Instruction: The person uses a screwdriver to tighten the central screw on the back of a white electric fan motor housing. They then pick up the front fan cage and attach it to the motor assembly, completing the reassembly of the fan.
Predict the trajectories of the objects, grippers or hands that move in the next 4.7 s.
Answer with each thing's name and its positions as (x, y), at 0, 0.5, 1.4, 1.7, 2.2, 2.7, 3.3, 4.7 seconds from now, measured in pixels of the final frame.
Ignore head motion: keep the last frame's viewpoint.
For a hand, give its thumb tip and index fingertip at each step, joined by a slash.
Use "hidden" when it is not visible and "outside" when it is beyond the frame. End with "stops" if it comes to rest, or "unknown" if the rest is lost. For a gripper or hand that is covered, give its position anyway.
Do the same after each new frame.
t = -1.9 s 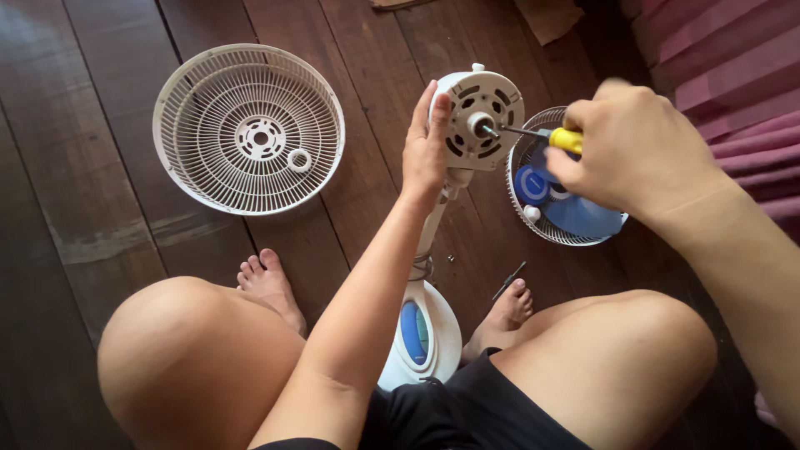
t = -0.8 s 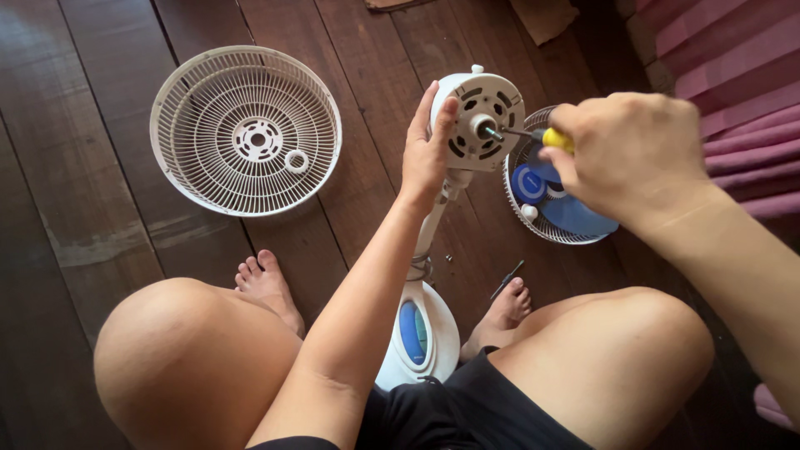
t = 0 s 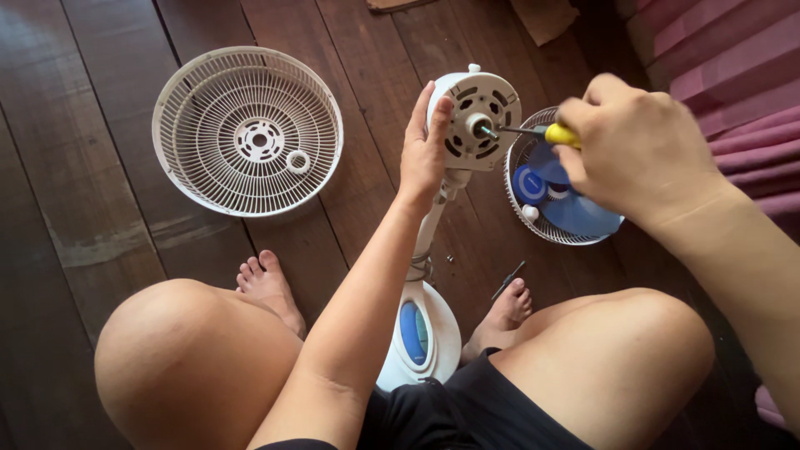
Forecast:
yellow-handled screwdriver: (556, 134) (553, 140) (561, 138) (561, 136) (553, 144) (559, 142) (559, 149) (537, 145)
left hand: (443, 103)/(432, 84) (443, 103)/(432, 85) (457, 115)/(433, 91) (493, 173)/(424, 88) (486, 166)/(419, 88) (486, 165)/(418, 87) (490, 166)/(422, 87) (477, 167)/(418, 83)
right hand: (554, 146)/(569, 128) (545, 160)/(575, 148) (558, 155)/(578, 127) (556, 141)/(579, 140) (544, 161)/(573, 132) (554, 153)/(569, 138) (554, 164)/(566, 141) (547, 156)/(563, 155)

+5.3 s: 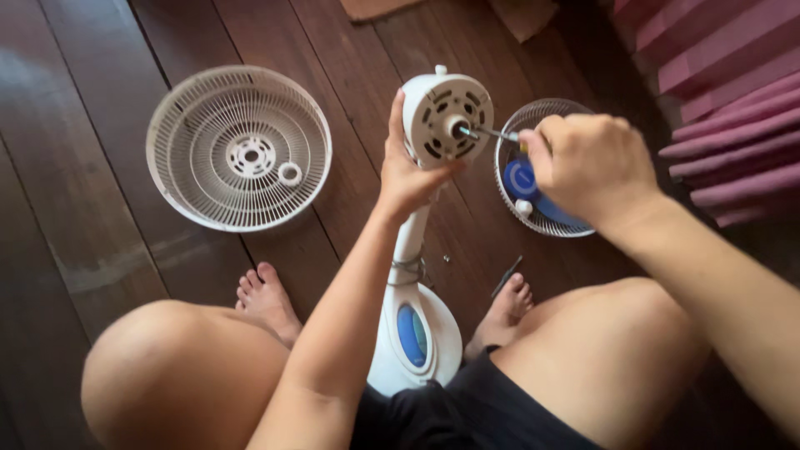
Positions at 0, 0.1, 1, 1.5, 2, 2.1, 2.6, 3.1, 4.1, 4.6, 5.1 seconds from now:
yellow-handled screwdriver: (518, 139) (529, 148) (524, 140) (553, 140) (500, 141) (500, 138) (503, 130) (525, 103) (513, 117) stops
left hand: (463, 166)/(400, 88) (461, 167)/(401, 90) (461, 167)/(396, 90) (462, 168)/(397, 93) (460, 168)/(400, 92) (460, 169)/(400, 92) (461, 172)/(402, 93) (457, 173)/(405, 96) (461, 162)/(390, 111) (446, 160)/(393, 109) (447, 160)/(396, 107)
right hand: (524, 137)/(545, 141) (521, 162)/(544, 134) (514, 153)/(536, 139) (539, 149)/(549, 128) (478, 138)/(487, 129) (476, 134)/(488, 127) (485, 125)/(494, 125) (504, 100)/(506, 102) (490, 115)/(495, 118) (495, 116)/(498, 117) (496, 118)/(499, 117)

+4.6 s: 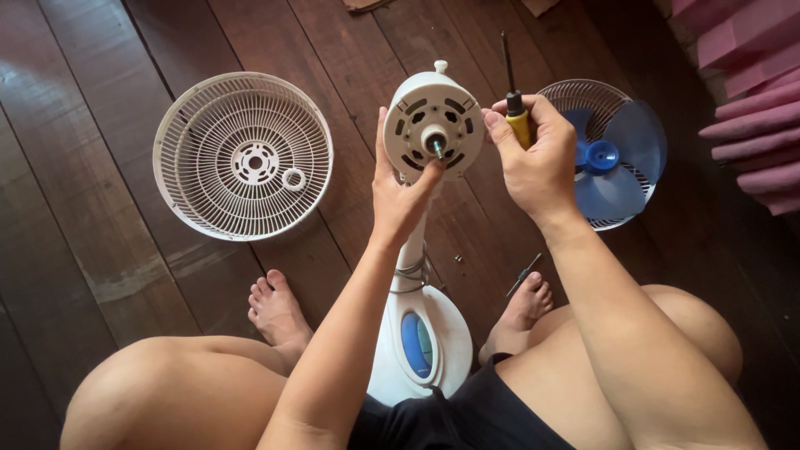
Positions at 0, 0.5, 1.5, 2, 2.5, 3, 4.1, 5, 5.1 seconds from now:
yellow-handled screwdriver: (516, 112) (517, 115) (483, 148) (482, 143) (479, 140) (476, 137) (471, 133) (494, 134) (491, 136)
right hand: (491, 114)/(495, 114) (493, 116)/(497, 114) (469, 148)/(476, 138) (465, 143)/(475, 135) (463, 142)/(476, 133) (464, 141)/(479, 134) (460, 144)/(480, 138) (478, 137)/(487, 129) (475, 137)/(486, 131)

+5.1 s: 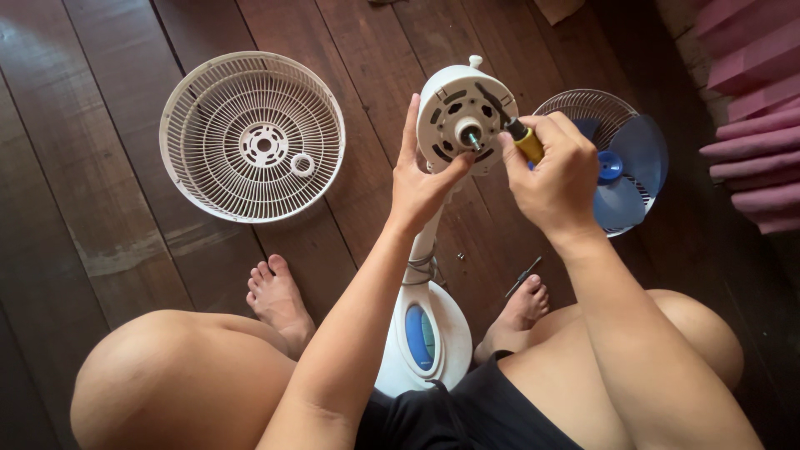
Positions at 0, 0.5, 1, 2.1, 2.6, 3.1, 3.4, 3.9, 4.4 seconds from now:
yellow-handled screwdriver: (520, 132) (540, 122) (553, 114) (507, 144) (500, 137) (538, 120) (537, 114) (536, 117) (543, 122)
right hand: (503, 133)/(516, 127) (515, 122)/(523, 124) (516, 115)/(518, 121) (492, 139)/(501, 132) (488, 137)/(501, 131) (491, 137)/(516, 124) (487, 134)/(513, 121) (489, 134)/(513, 124) (509, 134)/(524, 129)

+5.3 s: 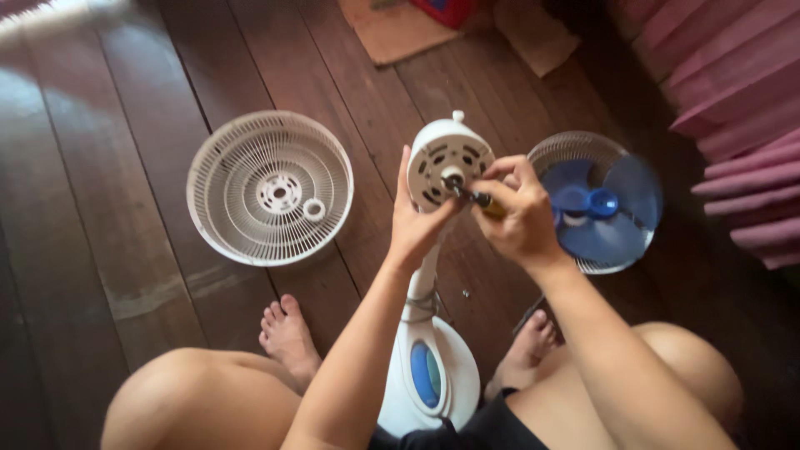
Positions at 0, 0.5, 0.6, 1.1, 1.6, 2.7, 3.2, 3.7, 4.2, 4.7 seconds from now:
yellow-handled screwdriver: (485, 201) (500, 193) (514, 189) (512, 187) (507, 191) (580, 164) (717, 137) (710, 166) (580, 205) (503, 233)
white fan body with motor and stand: (425, 275) (425, 270) (422, 269) (422, 269) (422, 267) (551, 164) (667, 156) (647, 184) (544, 228) (478, 247)
left hand: (459, 201)/(406, 147) (457, 198)/(403, 148) (456, 197)/(403, 148) (461, 215)/(400, 150) (460, 216)/(397, 152) (393, 185)/(431, 130) (436, 187)/(483, 172) (440, 183)/(492, 186) (417, 195)/(427, 180) (336, 327)/(324, 277)
right hand: (476, 205)/(472, 185) (487, 192)/(485, 175) (493, 186)/(498, 170) (485, 188)/(488, 167) (478, 191)/(480, 168) (532, 178)/(573, 140) (669, 150)/(722, 138) (635, 180)/(682, 171) (515, 219)/(540, 190) (458, 253)/(469, 224)

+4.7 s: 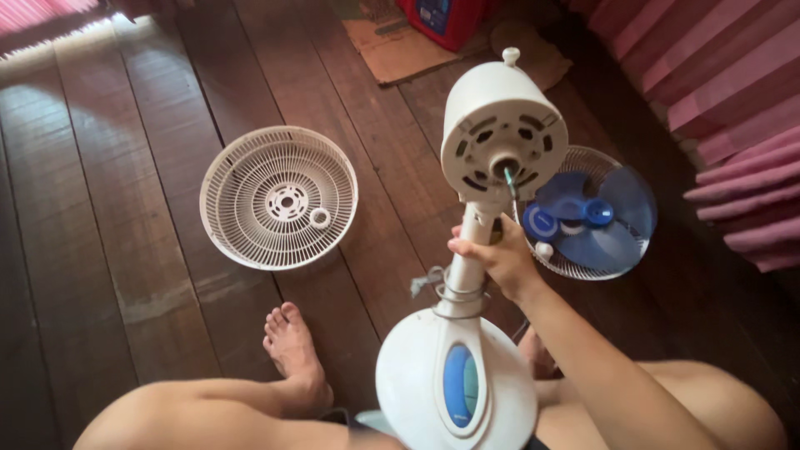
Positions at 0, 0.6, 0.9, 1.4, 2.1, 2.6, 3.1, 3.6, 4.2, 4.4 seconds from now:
yellow-handled screwdriver: (496, 226) (484, 229) (483, 228) (481, 232) (486, 228) (551, 212) (520, 183) (496, 142) stops
white fan body with motor and stand: (472, 240) (462, 239) (458, 248) (451, 250) (448, 253) (425, 262) (423, 276) (431, 269) (423, 256) (423, 254)
left hand: (349, 242)/(337, 211) (400, 224)/(354, 181) (475, 241)/(456, 189) (470, 222)/(473, 212) (468, 217)/(472, 213) (445, 219)/(448, 211) (439, 236)/(441, 226) (448, 232)/(436, 206) (392, 207)/(438, 212) (395, 208)/(440, 215)
right hand: (454, 244)/(465, 219) (442, 247)/(449, 228) (440, 251)/(446, 222) (477, 199)/(457, 206) (469, 203)/(464, 206) (521, 204)/(518, 198) (488, 174)/(491, 169) (465, 142)/(475, 143) (462, 145)/(469, 141) (460, 146)/(463, 139)

